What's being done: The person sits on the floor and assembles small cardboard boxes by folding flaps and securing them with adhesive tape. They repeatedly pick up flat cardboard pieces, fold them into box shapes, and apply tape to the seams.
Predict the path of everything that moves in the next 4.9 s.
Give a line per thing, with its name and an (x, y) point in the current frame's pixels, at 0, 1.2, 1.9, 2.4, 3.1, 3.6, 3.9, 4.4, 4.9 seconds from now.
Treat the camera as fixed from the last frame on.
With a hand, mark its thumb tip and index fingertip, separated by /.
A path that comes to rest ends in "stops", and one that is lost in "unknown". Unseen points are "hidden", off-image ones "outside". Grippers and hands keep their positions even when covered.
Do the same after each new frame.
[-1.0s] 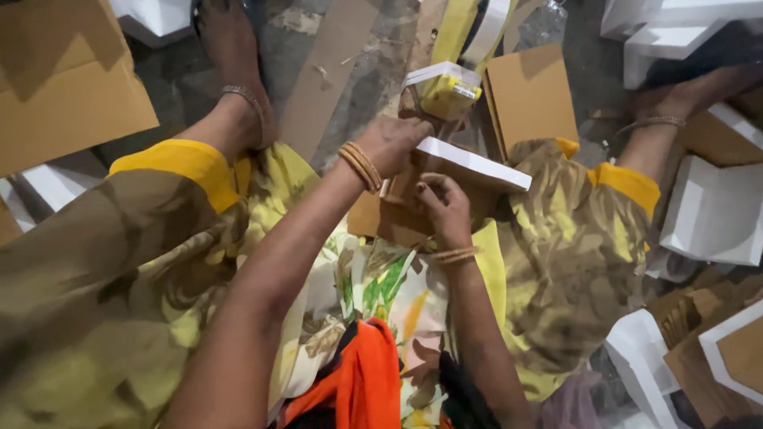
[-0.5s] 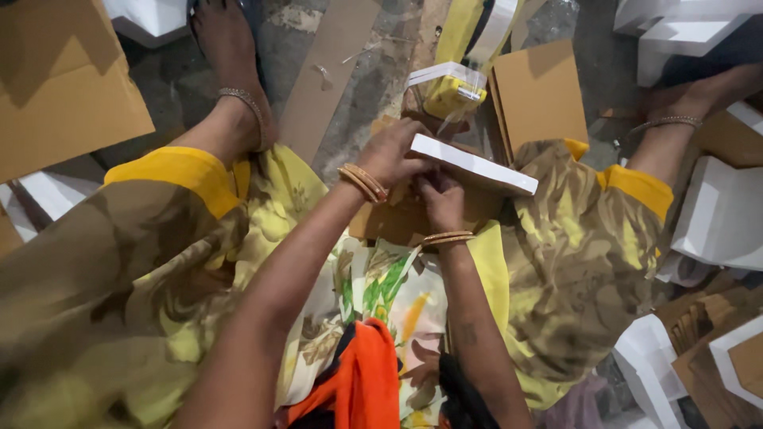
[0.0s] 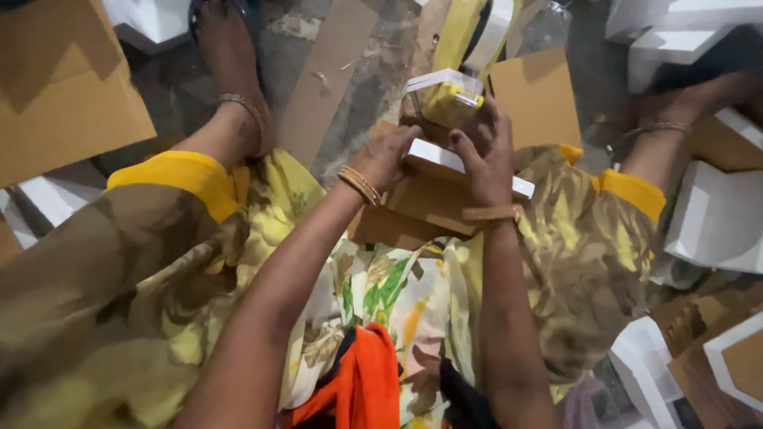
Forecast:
white foam corner piece with brown cardboard: (453, 185) (441, 209) (462, 168) (431, 166) (411, 182) (411, 167) (411, 166) (414, 173) (414, 200)
left hand: (406, 163)/(418, 132) (394, 193)/(400, 171) (442, 180)/(427, 123) (415, 174)/(432, 142) (407, 184)/(414, 154) (415, 167)/(417, 136) (421, 179)/(416, 139) (409, 166)/(423, 140) (424, 187)/(436, 180)
right hand: (456, 136)/(483, 100) (444, 178)/(455, 170) (484, 199)/(509, 180) (420, 229)/(421, 212) (487, 84)/(481, 90) (445, 180)/(446, 178) (447, 172)/(465, 163) (466, 143)/(492, 99) (460, 191)/(459, 162)

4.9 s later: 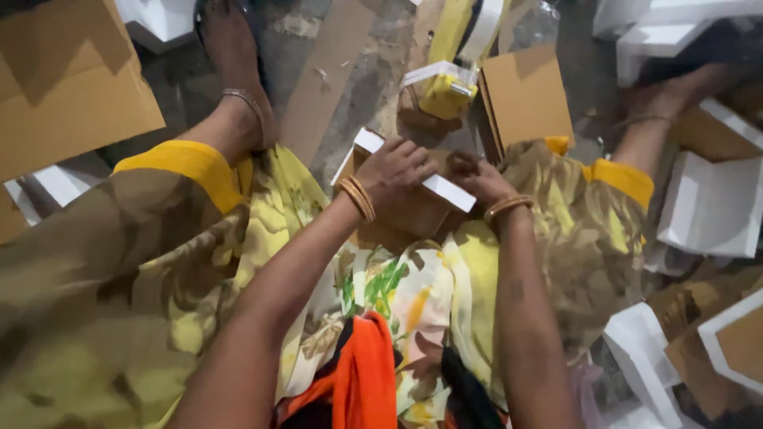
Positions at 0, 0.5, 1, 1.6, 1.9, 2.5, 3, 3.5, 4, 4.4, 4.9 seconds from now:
white foam corner piece with brown cardboard: (411, 188) (429, 187) (454, 191) (459, 179) (456, 175) (445, 176) (439, 196) (442, 194) (441, 192) (439, 190) (436, 180)
left hand: (421, 174)/(432, 166) (404, 170)/(414, 153) (403, 159)/(418, 147) (406, 157)/(419, 136) (413, 161)/(417, 136) (399, 150)/(411, 124) (394, 177)/(406, 154) (389, 182)/(406, 155) (411, 185)/(422, 154) (401, 174)/(414, 156) (408, 175)/(412, 131)
right hand: (456, 180)/(454, 153) (471, 197)/(469, 167) (487, 77)/(481, 81) (415, 179)/(412, 172) (411, 176)/(409, 169) (447, 109)/(477, 72) (430, 143)/(457, 103) (425, 144)/(433, 123) (427, 147)/(428, 135) (421, 133)/(425, 122) (455, 194)/(457, 159)

